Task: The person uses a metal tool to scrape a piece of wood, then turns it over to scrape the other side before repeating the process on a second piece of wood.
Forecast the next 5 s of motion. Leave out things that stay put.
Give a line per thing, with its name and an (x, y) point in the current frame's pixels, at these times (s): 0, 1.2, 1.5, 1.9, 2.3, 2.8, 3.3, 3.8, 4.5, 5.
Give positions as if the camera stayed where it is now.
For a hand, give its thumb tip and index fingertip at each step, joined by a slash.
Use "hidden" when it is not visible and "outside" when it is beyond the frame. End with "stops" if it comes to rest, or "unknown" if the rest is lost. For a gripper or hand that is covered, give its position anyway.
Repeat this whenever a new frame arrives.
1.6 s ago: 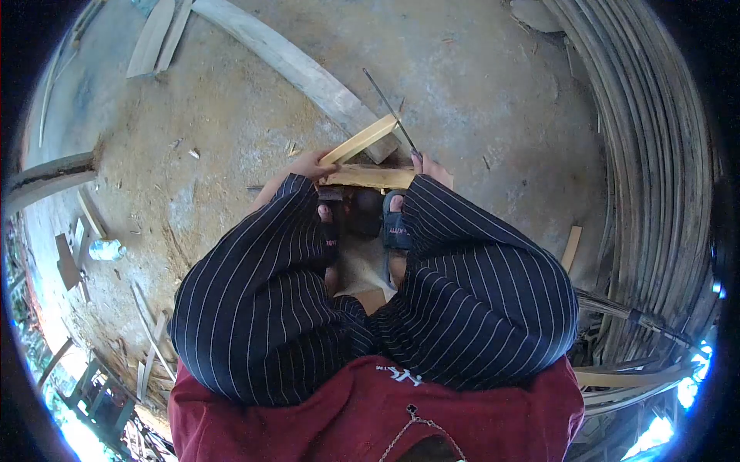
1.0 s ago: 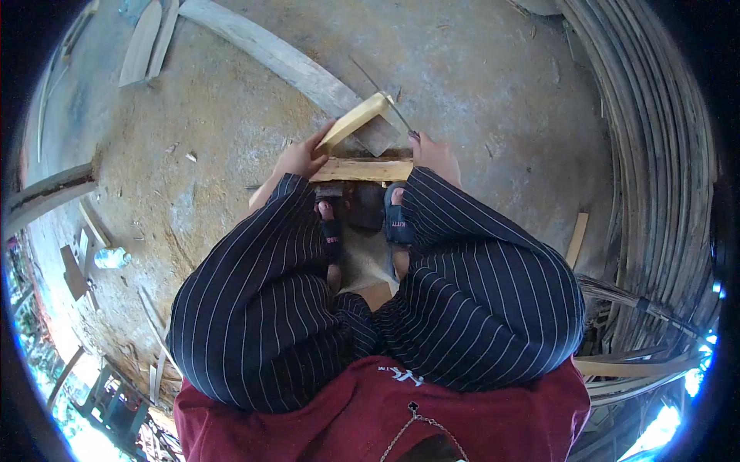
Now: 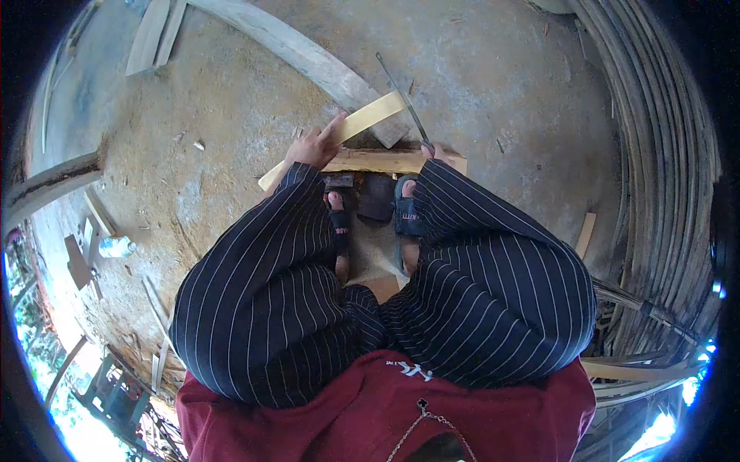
pale yellow wooden strip: (341, 131) (324, 135) (316, 141) (316, 143) (316, 139) (316, 141) (322, 144) (323, 141) (329, 128) (327, 127)
long thin metal file: (407, 103) (404, 108) (394, 98) (398, 104) (396, 96) (408, 113) (407, 109) (395, 89) stops
left hand: (335, 148)/(341, 113) (389, 122)/(382, 100) (386, 119)/(374, 94) (383, 111)/(365, 86) (385, 115)/(377, 89) (385, 116)/(375, 86) (387, 113)/(368, 88) (389, 109)/(371, 87) (389, 102)/(371, 80) (386, 111)/(371, 83)
right hand: (422, 146)/(427, 147) (418, 153)/(425, 155) (415, 136)/(424, 142) (417, 143)/(427, 145) (415, 129)/(424, 136) (422, 157)/(430, 155) (426, 148)/(437, 148) (419, 128)/(427, 131) (420, 132)/(426, 142) (414, 124)/(422, 131)

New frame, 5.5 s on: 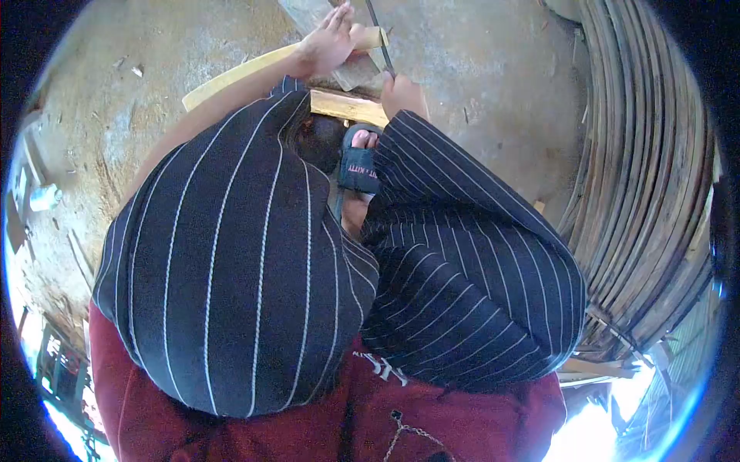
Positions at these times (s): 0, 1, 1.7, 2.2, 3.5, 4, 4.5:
pale yellow wooden strip: (279, 55) (305, 60) (309, 56) (307, 54) (304, 49) (304, 68) (300, 71)
long thin metal file: (380, 35) (399, 49) (398, 45) (392, 31) (393, 24) (391, 39) (392, 45)
left hand: (352, 48)/(347, 19) (286, 82)/(302, 60) (289, 78)/(309, 53) (284, 79)/(306, 53) (283, 75)/(289, 47) (279, 80)/(281, 89) (284, 94)/(287, 77)
right hand: (385, 73)/(393, 88) (402, 88)/(406, 101) (405, 89)/(408, 98) (406, 72)/(409, 84) (409, 68)/(412, 77) (409, 87)/(411, 94) (406, 91)/(408, 98)

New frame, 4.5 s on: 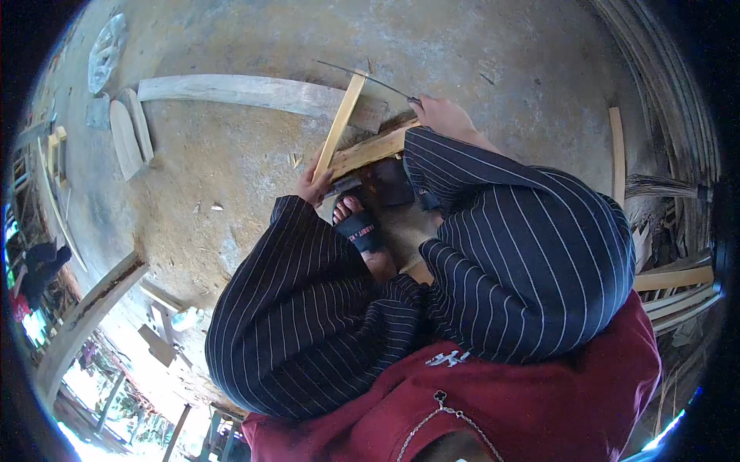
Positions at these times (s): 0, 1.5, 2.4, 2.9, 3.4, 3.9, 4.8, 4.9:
long thin metal file: (372, 79) (369, 80) (389, 90) (395, 91) (355, 72) (381, 86) (372, 90) (375, 91)
left hand: (330, 169)/(325, 154) (330, 172)/(324, 146) (333, 170)/(327, 144) (332, 169)/(324, 142) (326, 169)/(320, 141) (332, 171)/(326, 141) (322, 174)/(313, 145) (322, 173)/(303, 141)
right hand: (413, 105)/(422, 107) (406, 108)/(419, 110) (424, 115)/(433, 115) (434, 118)/(443, 118) (396, 95)/(405, 98) (403, 104)/(408, 104) (396, 108)/(407, 113) (398, 110)/(411, 113)

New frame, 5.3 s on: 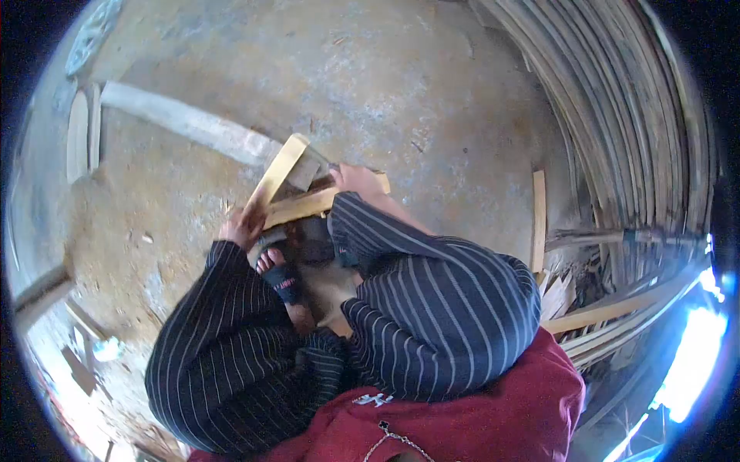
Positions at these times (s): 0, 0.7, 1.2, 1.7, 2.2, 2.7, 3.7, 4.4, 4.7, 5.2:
pale yellow wooden strip: (261, 195) (254, 184) (259, 188) (266, 188) (276, 191) (263, 196) (252, 196) (261, 187) (261, 186) (255, 189)
long thin metal file: (314, 151) (307, 140) (287, 125) (309, 136) (303, 132) (321, 140) (309, 147) (297, 130) (322, 149) (305, 134)
left hand: (265, 220)/(256, 200) (254, 211)/(251, 188) (257, 213)/(260, 183) (267, 215)/(262, 199) (270, 219)/(264, 206) (260, 214)/(260, 194) (249, 216)/(249, 197) (258, 214)/(258, 191) (258, 212)/(254, 200) (258, 210)/(252, 192)
right hand: (332, 171)/(341, 174) (341, 171)/(352, 173) (316, 149)/(328, 153) (341, 167)/(351, 168) (334, 160)/(344, 161) (348, 176)/(354, 177) (335, 177)/(342, 176) (326, 160)/(339, 159) (345, 178)/(353, 179) (338, 165)/(347, 167)

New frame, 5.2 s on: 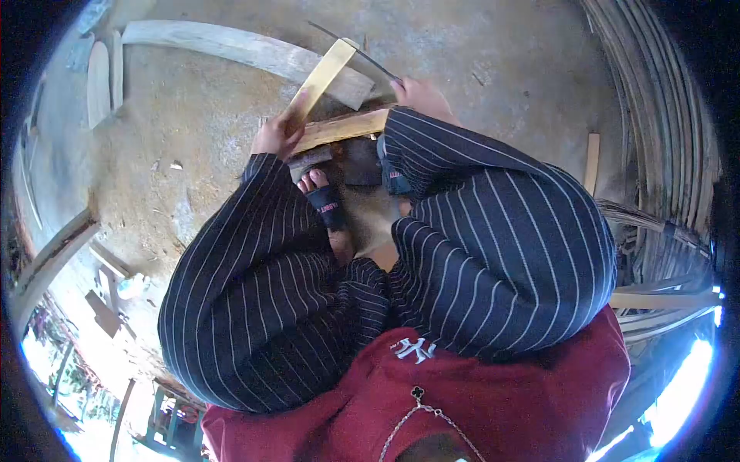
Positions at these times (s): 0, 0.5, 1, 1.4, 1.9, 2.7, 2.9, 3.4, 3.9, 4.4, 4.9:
pale yellow wooden strip: (299, 106) (291, 90) (304, 94) (314, 98) (309, 100) (305, 95) (308, 96) (307, 102) (300, 109) (293, 114) (269, 95)
long thin metal file: (358, 51) (350, 39) (356, 46) (356, 42) (388, 71) (374, 52) (351, 40) (381, 64) (381, 66) (386, 26) (370, 29)
left hand: (302, 129)/(296, 110) (292, 119)/(287, 91) (307, 123)/(291, 110) (310, 130)/(312, 89) (305, 131)/(306, 93) (301, 123)/(303, 83) (308, 128)/(307, 89) (304, 123)/(303, 92) (288, 121)/(298, 116) (294, 137)/(276, 111) (276, 118)/(249, 89)
right hand: (394, 85)/(403, 90) (383, 63)/(399, 72) (393, 76)/(401, 80) (387, 69)/(399, 73) (420, 102)/(425, 103) (407, 86)/(416, 89) (384, 66)/(395, 73) (417, 101)/(423, 103) (420, 101)/(426, 99) (420, 82)/(423, 82) (416, 87)/(421, 82)

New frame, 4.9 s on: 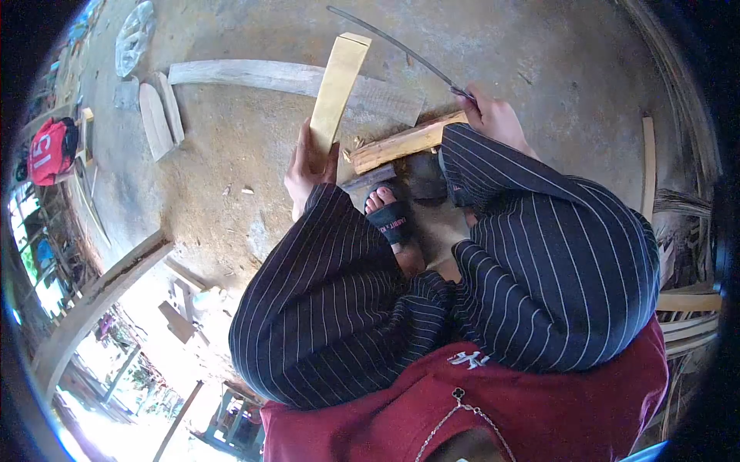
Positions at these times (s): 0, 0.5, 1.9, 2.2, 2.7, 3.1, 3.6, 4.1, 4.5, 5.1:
pale yellow wooden strip: (324, 125) (310, 130) (354, 143) (352, 143) (357, 143) (363, 142) (368, 138) (369, 130) (356, 130) (358, 136)
long thin metal file: (405, 49) (397, 50) (414, 76) (411, 88) (412, 91) (394, 84) (396, 68) (415, 71) (426, 86) (427, 88)
left hand: (335, 145)/(303, 122) (302, 148)/(285, 132) (358, 160)/(339, 152) (363, 157)/(343, 147) (367, 158)/(346, 148) (370, 158)/(351, 155) (378, 150)/(360, 140) (375, 146)/(361, 138) (363, 142)/(348, 135) (365, 147)/(350, 140)
right hand: (461, 100)/(465, 94) (458, 104)/(464, 101) (453, 111)/(462, 108) (453, 115)/(464, 113) (445, 118)/(458, 118) (430, 109)/(442, 109) (431, 94)/(444, 97) (450, 101)/(459, 106) (463, 117)/(472, 120) (460, 114)/(468, 118)

